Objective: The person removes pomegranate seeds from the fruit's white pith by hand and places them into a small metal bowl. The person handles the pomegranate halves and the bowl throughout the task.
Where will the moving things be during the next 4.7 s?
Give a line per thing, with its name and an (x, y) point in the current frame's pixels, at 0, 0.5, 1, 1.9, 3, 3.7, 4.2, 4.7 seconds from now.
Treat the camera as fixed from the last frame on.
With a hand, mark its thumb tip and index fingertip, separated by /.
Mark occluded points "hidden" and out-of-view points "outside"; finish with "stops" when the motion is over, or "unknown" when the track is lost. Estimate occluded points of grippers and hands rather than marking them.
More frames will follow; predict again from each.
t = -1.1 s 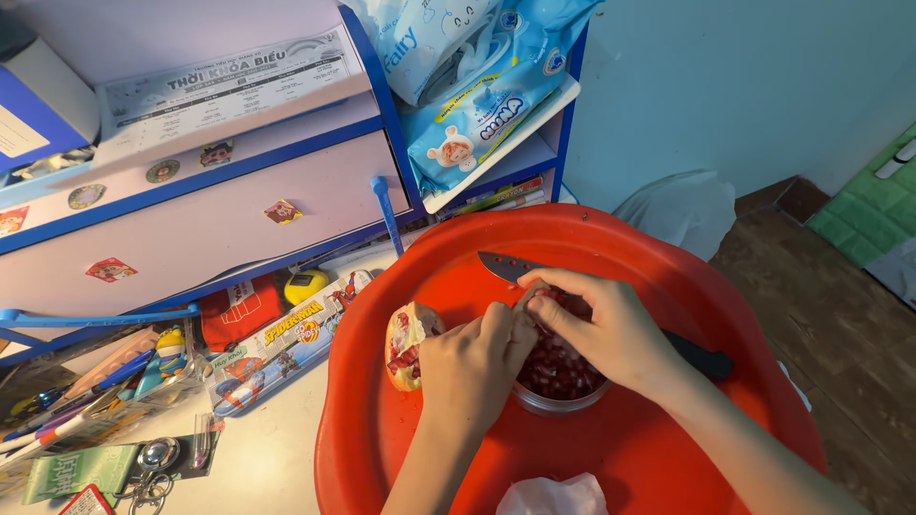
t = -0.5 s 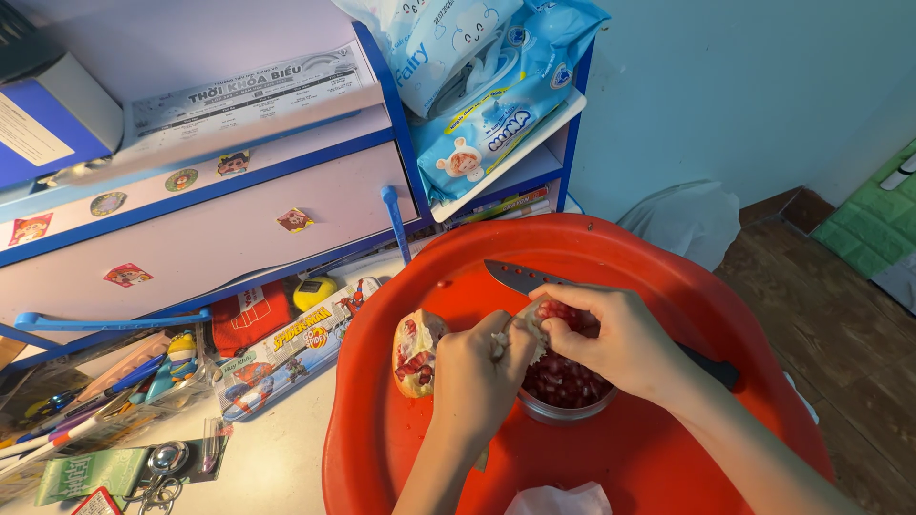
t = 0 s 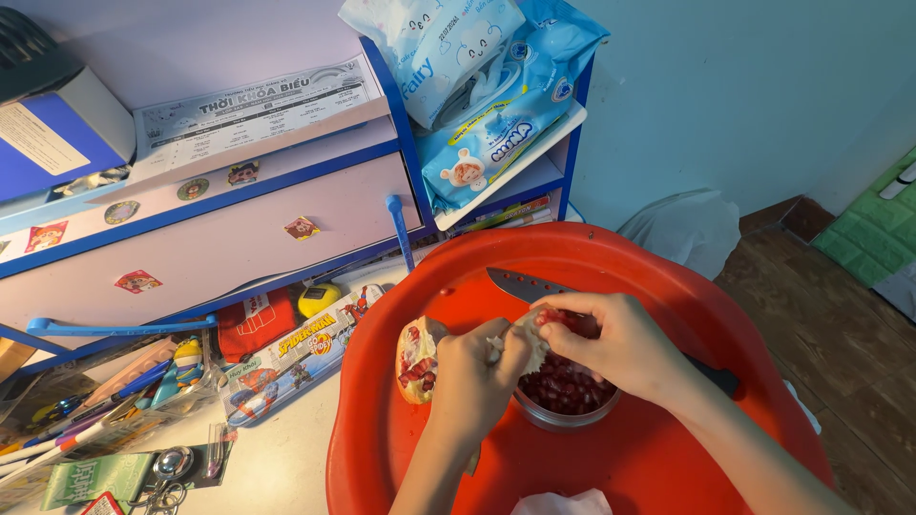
peeled pomegranate piece with exposed red seeds: (537, 329) (505, 313) (502, 311) (509, 313) stops
left hand: (518, 332)/(508, 363) (480, 314)/(474, 354) (477, 312)/(470, 355) (484, 314)/(477, 357) stops
right hand: (545, 331)/(534, 316) (561, 381)/(547, 363) (557, 382)/(536, 367) (568, 363)/(543, 348) (580, 338)/(566, 325) (565, 338)/(569, 328) (586, 365)/(589, 355) (590, 365)/(588, 356)

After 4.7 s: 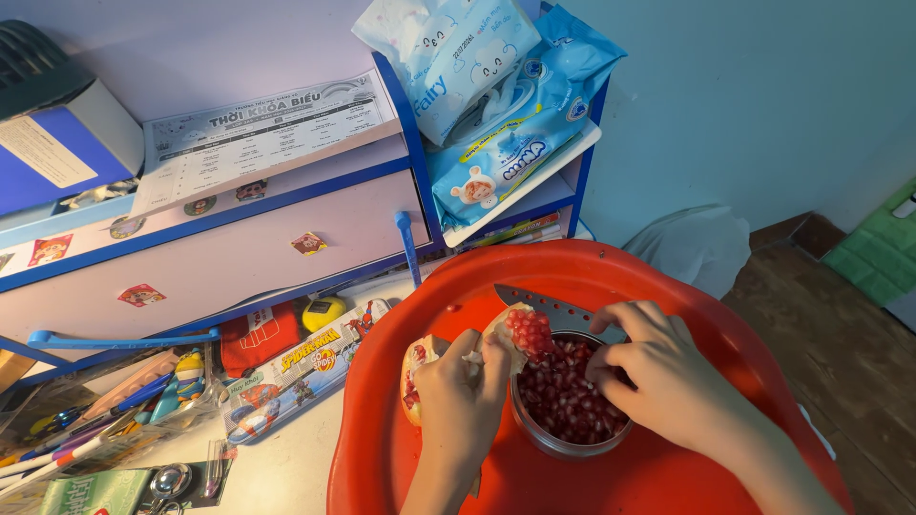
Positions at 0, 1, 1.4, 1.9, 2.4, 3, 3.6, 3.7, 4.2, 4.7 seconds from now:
left hand: (492, 337)/(481, 377) (493, 338)/(484, 372) (495, 339)/(488, 370) (494, 343)/(489, 377) (476, 344)/(468, 360) (492, 338)/(483, 341) (482, 339)/(476, 375) (484, 340)/(480, 376) stops
right hand: (597, 385)/(595, 375) (611, 347)/(611, 339) (769, 346)/(784, 346) (764, 295)/(757, 292) (733, 286)/(717, 284) (584, 358)/(569, 315) (572, 389)/(560, 378) (556, 408)/(540, 395) (551, 404)/(535, 394) (557, 412)/(539, 399)

